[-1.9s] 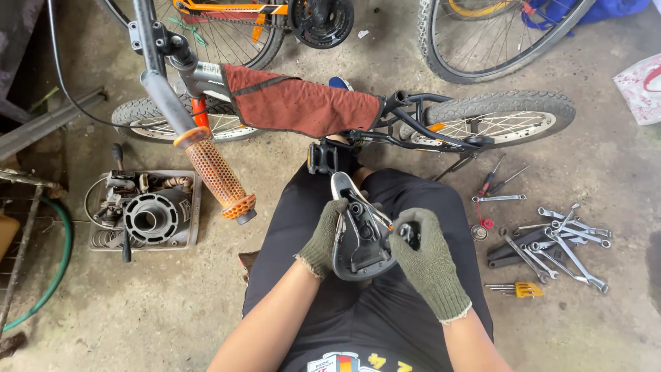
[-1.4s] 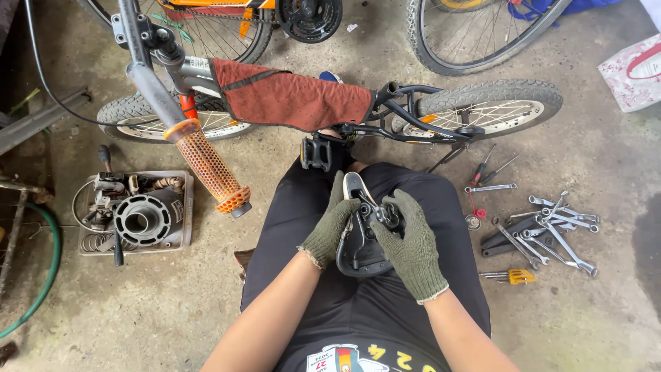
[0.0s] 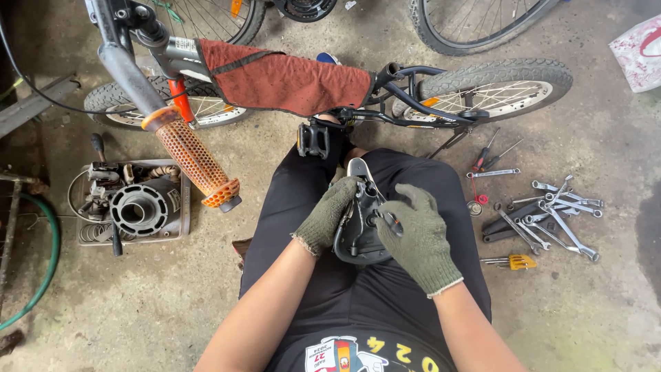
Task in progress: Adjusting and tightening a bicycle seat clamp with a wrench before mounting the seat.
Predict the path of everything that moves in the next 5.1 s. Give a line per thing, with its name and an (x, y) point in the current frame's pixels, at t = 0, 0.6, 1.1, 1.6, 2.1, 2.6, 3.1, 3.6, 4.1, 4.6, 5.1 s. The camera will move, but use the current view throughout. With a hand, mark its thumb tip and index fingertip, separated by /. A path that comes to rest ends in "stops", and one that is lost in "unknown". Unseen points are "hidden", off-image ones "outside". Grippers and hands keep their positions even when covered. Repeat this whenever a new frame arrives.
left hand: (359, 190)/(371, 185) (348, 183)/(358, 175) (339, 178)/(350, 181) (346, 182)/(358, 172) (360, 181)/(364, 181) (364, 185)/(365, 191) (365, 186)/(369, 186) (373, 205)/(374, 190) (367, 196)/(372, 191) stops
right hand: (377, 220)/(381, 204) (365, 218)/(366, 192) (364, 219)/(367, 195) (369, 219)/(370, 208) (376, 204)/(387, 193) (373, 205)/(381, 193) (370, 198)/(377, 190) (374, 194)/(379, 185) (371, 204)/(375, 186) (369, 196)/(376, 184) (376, 227)/(380, 211)

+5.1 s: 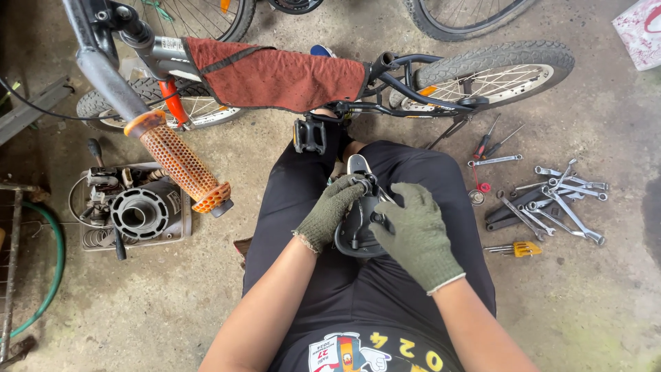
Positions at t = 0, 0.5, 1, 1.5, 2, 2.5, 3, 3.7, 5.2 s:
black metal seat clamp: (362, 183) (363, 184) (362, 183) (360, 184) (360, 185) (366, 186) (369, 189) (371, 192) (389, 198)
left hand: (365, 190)/(371, 184) (364, 188)/(368, 182) (364, 186)/(367, 178) (362, 184)/(363, 175) (357, 181)/(361, 180) (359, 196)/(363, 181) (362, 195)/(366, 183) (366, 199)/(370, 186) (371, 201)/(368, 168)
right hand: (377, 225)/(380, 209) (380, 207)/(387, 185) (378, 224)/(386, 213) (368, 229)/(372, 224) (405, 192)/(402, 183) (378, 190)/(383, 180) (369, 189)/(380, 172) (368, 209)/(378, 178) (370, 205)/(388, 182)

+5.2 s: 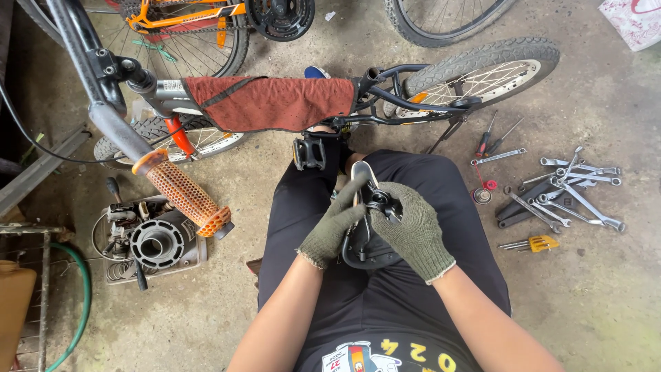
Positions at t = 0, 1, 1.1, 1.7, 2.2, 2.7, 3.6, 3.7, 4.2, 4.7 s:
black metal seat clamp: (382, 203) (387, 219) (388, 220) (394, 217) (401, 217) (394, 216) (386, 222) (386, 221) (389, 218) (392, 220)
left hand: (366, 207)/(361, 175) (364, 201)/(360, 190) (371, 204)/(364, 187) (380, 219)/(368, 188) (383, 221)/(375, 196) (387, 194)/(369, 183) (382, 222)/(357, 191) (378, 223)/(357, 193) (382, 219)/(360, 195) (387, 223)/(358, 192)
right hand: (364, 211)/(380, 187) (379, 230)/(389, 203) (379, 227)/(389, 204) (377, 219)/(396, 205) (387, 220)/(402, 204) (388, 219)/(398, 195) (374, 218)/(394, 192) (375, 222)/(394, 193) (382, 230)/(392, 198) (381, 222)/(387, 197)

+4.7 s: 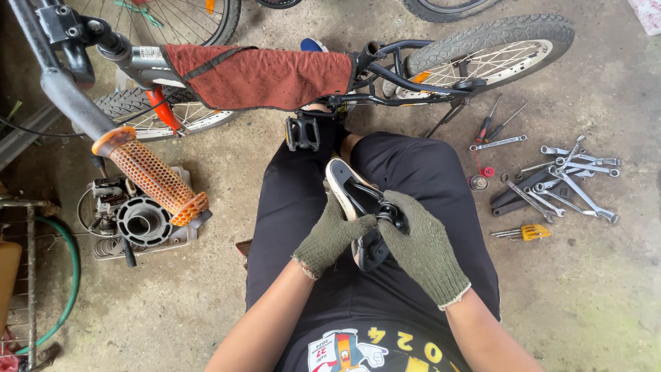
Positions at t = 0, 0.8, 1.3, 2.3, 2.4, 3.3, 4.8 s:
black bicycle saddle with white trim: (360, 214) (362, 212) (362, 215) (343, 230) (342, 231) (342, 232) (349, 232)
black metal seat clamp: (389, 214) (391, 219) (388, 218) (355, 231) (354, 232) (352, 229) (353, 218)
left hand: (384, 217)/(355, 182) (388, 207)/(348, 177) (364, 201)/(329, 161) (344, 250)/(346, 216) (344, 249)/(345, 216) (348, 250)/(346, 214) (349, 233)/(347, 205)
right hand: (378, 216)/(385, 189) (384, 224)/(385, 206) (373, 215)/(384, 197) (346, 241)/(355, 195) (344, 241)/(352, 199) (352, 249)/(367, 221) (362, 233)/(359, 218)

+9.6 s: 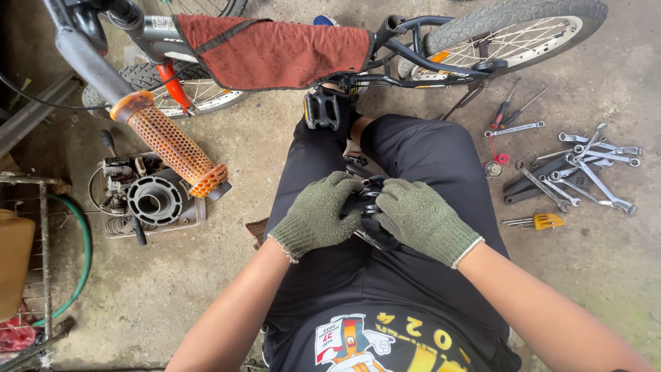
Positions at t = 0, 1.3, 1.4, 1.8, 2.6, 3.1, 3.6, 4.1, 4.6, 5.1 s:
left hand: (356, 215)/(363, 187) (359, 203)/(360, 192) (359, 203)/(360, 192) (359, 204)/(361, 194) (359, 201)/(362, 191) (361, 200)/(360, 186) (358, 207)/(361, 196) (355, 221)/(357, 207) (361, 229)/(364, 213) (371, 224)/(366, 205)
right hand: (379, 217)/(378, 201) (376, 223)/(374, 206) (377, 223)/(374, 206) (379, 221)/(379, 210) (375, 229)/(372, 219) (376, 228)/(372, 213) (372, 226)/(370, 211) (374, 225)/(374, 212) (371, 222)/(374, 205) (372, 222)/(378, 203)

